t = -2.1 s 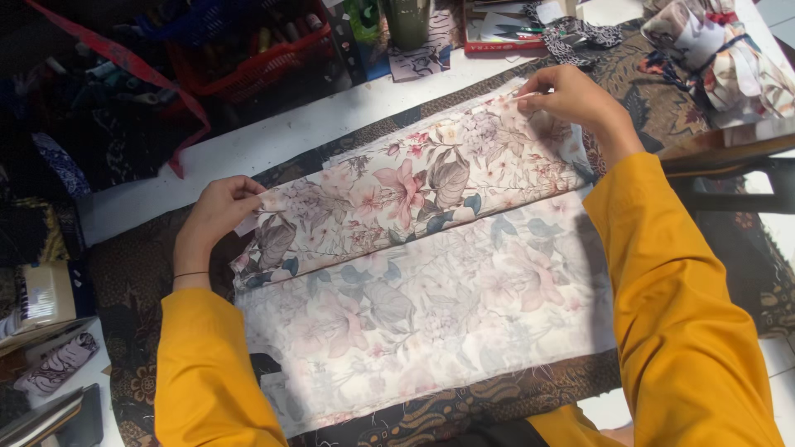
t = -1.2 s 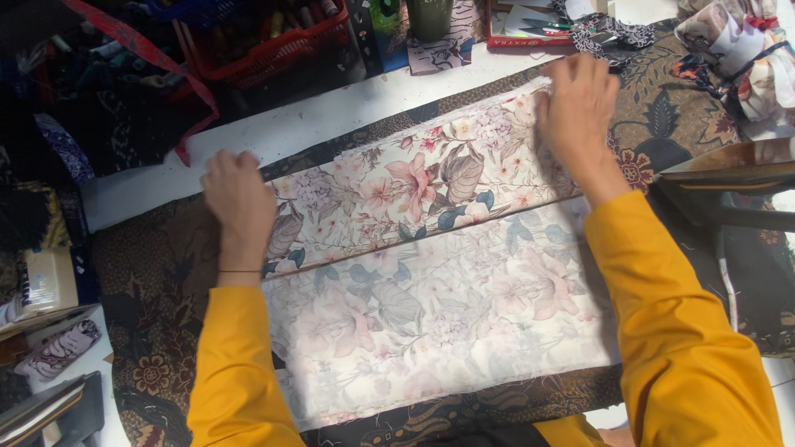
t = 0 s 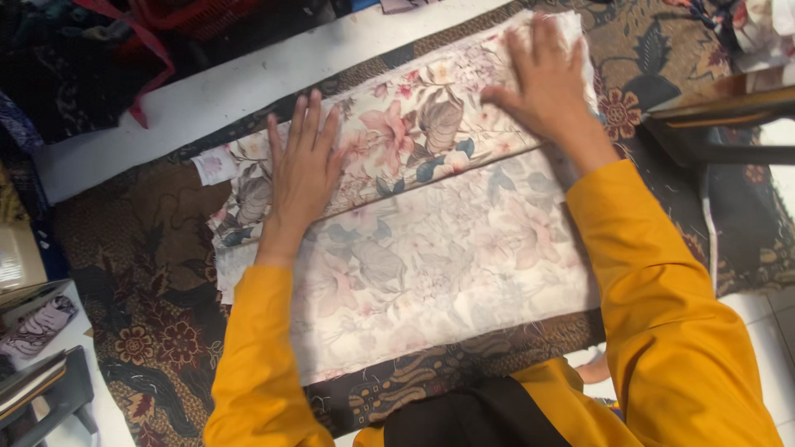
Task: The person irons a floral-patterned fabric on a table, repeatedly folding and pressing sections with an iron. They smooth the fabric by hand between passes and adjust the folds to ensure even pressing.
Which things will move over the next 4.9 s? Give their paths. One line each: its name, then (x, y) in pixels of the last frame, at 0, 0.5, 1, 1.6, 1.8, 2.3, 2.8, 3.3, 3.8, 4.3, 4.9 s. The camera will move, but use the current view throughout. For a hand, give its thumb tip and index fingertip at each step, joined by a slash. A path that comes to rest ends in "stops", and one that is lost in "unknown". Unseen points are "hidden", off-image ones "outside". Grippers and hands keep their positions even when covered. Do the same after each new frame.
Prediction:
floral fabric piece: (416, 261) (416, 261) (422, 258) (427, 259) (440, 250) (440, 243) (427, 239) (414, 241) (409, 233) (419, 231) (424, 232)
left hand: (345, 150)/(333, 110) (448, 338)/(461, 316) (455, 341)/(455, 328) (470, 329)/(460, 329) (470, 326)/(463, 321) (295, 354)/(300, 333) (354, 342)/(335, 301) (529, 285)/(514, 262) (550, 281)/(549, 267) (590, 281)/(602, 268) (591, 286)/(598, 274)
right hand: (481, 93)/(510, 27) (527, 270)/(523, 249) (520, 329)/(515, 313) (510, 338)/(520, 314) (516, 320)/(514, 301) (619, 269)/(596, 255) (607, 267)/(605, 254) (607, 257)/(612, 249) (611, 253)/(613, 249) (627, 261)/(639, 257) (564, 307)/(604, 269)

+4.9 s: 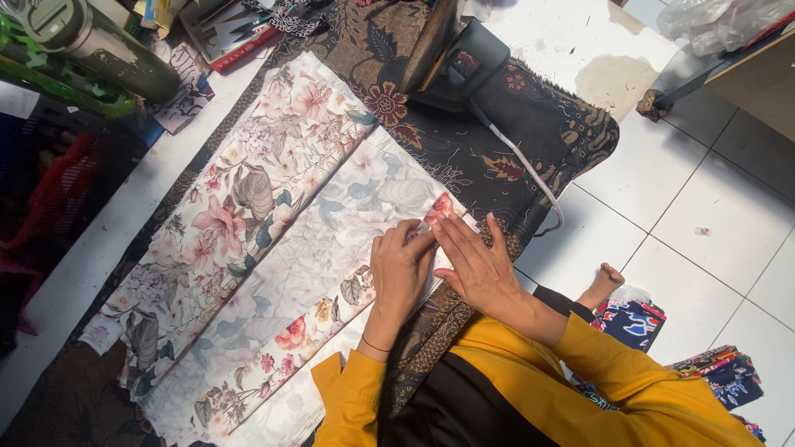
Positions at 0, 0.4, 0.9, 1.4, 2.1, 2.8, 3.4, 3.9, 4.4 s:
floral fabric piece: (308, 273) (303, 274) (301, 285) (304, 278) (298, 287) (324, 283) (303, 293) (294, 305) (300, 298)
left hand: (434, 245)/(434, 233) (417, 258)/(393, 223) (389, 294)/(369, 266) (411, 260)/(406, 240) (431, 247)/(433, 232) (363, 321)/(352, 303) (225, 442)/(213, 414) outside outside
right hand: (438, 273)/(438, 227) (428, 284)/(437, 229) (415, 302)/(406, 247) (432, 272)/(439, 221) (460, 215)/(457, 191) (434, 303)/(411, 262) (439, 292)/(418, 252) (427, 307)/(404, 262) (439, 291)/(419, 252)

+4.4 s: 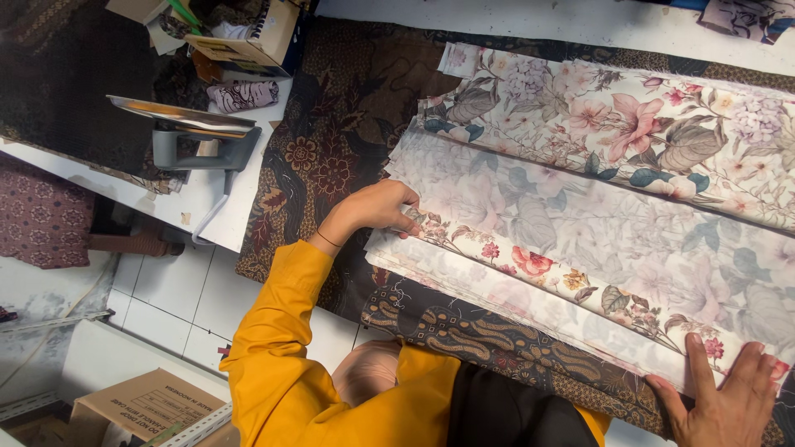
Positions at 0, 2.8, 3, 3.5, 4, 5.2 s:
floral fabric piece: (602, 242) (584, 240) stops
left hand: (417, 234)/(409, 220) (472, 265)/(439, 237) (461, 262)/(439, 233) (460, 265)/(422, 228) (453, 256)/(408, 215) (512, 286)/(464, 228)
right hand: (651, 381)/(695, 347) (627, 359)/(667, 320) (630, 368)/(670, 329) (635, 377)/(672, 338) (636, 380)/(676, 349) (634, 356)/(667, 320)

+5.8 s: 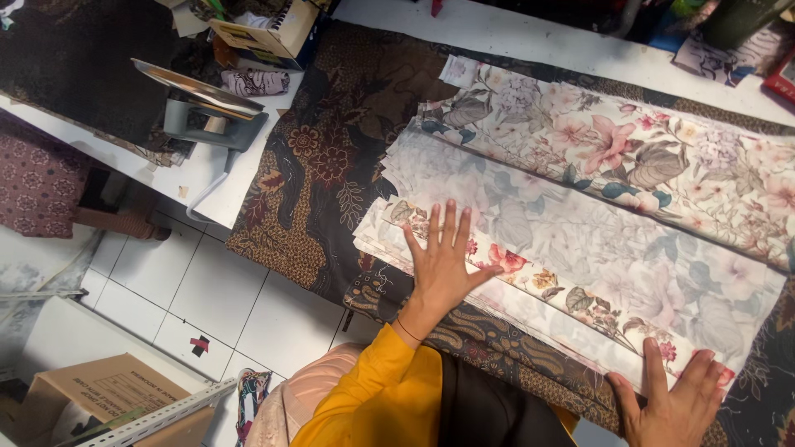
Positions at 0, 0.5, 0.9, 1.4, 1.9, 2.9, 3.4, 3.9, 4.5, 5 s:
gray electric iron: hidden outside outside outside outside outside outside outside (755, 411) (742, 402)
left hand: (499, 270)/(463, 208) (491, 264)/(481, 205) (524, 285)/(580, 293) (534, 296)/(584, 316) (573, 308)/(607, 321) (622, 337)/(691, 375) (600, 341)/(710, 397) (629, 356)/(706, 398) (620, 339)/(656, 349) (591, 328)/(625, 297)
right hand: (611, 377)/(650, 344) (636, 384)/(681, 352) (646, 401)/(701, 368) (647, 397)/(704, 371) (649, 397)/(708, 376) (629, 398)/(720, 388) (718, 432)/outside outside (769, 415)/outside (737, 414)/(775, 400)

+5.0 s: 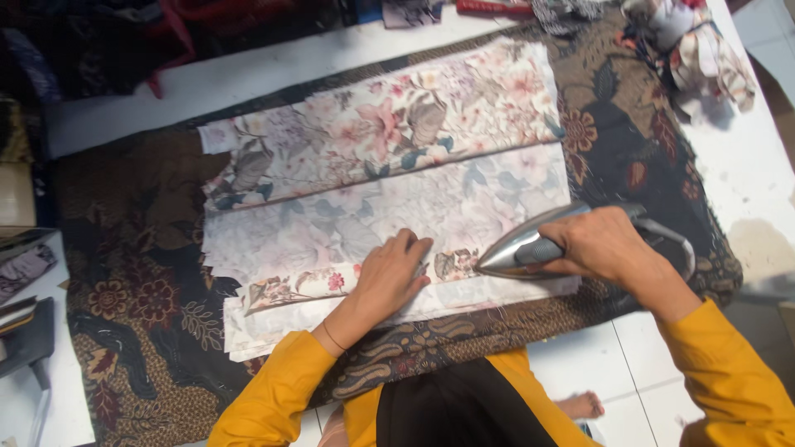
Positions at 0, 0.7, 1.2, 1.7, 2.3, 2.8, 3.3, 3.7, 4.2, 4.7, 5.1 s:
gray electric iron: (553, 243) (533, 254) (536, 256) (529, 251) (525, 243) (487, 254) (412, 269) (350, 290) (292, 307) (252, 314) (268, 308)
left hand: (425, 280)/(428, 240) (349, 299)/(350, 267) (273, 324)/(269, 291) (270, 317)/(263, 287) (271, 315)/(263, 290) (270, 315)/(263, 289) (269, 318)/(262, 291) (267, 320)/(259, 294) (267, 323)/(259, 294) (239, 321)/(231, 299) (243, 320)/(226, 301)
right hand: (538, 265)/(550, 237) (543, 269)/(549, 239) (547, 267)/(558, 249) (545, 267)/(554, 241) (531, 265)/(547, 241) (500, 274)/(514, 245) (430, 290)/(443, 255) (378, 299)/(394, 267) (331, 311)/(349, 276) (293, 320)/(305, 286) (298, 315)/(307, 289)

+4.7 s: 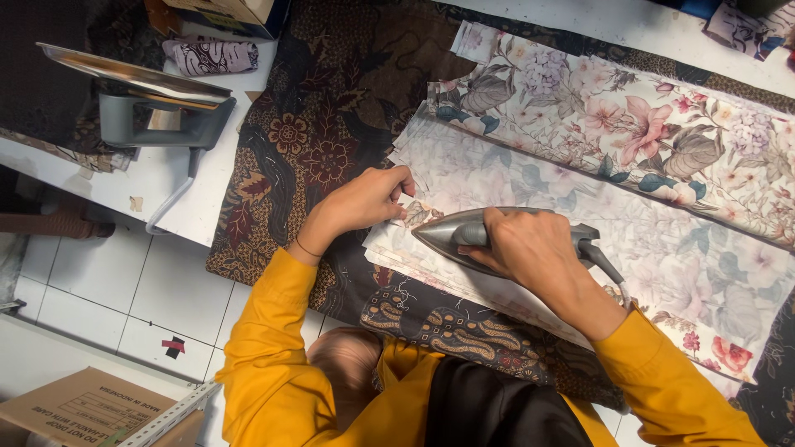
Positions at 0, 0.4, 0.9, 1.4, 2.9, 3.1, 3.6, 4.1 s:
gray electric iron: (494, 238) (506, 242) (639, 288) (683, 291) outside outside stops
floral fabric piece: (599, 238) (599, 238) (599, 238) (599, 238) (599, 238) (599, 238) (616, 234) (652, 132)
left hand: (405, 215)/(409, 190) (407, 216)/(402, 190) (420, 208)/(422, 184) (492, 243)/(494, 234) (487, 239)/(499, 227) (488, 233)/(501, 223) (504, 202)/(499, 193) (549, 46)/(550, 45)
right hand: (468, 252)/(500, 230) (473, 251)/(495, 233) (577, 291)/(601, 265) (602, 296)/(632, 277) outside outside (771, 349)/(768, 337) outside

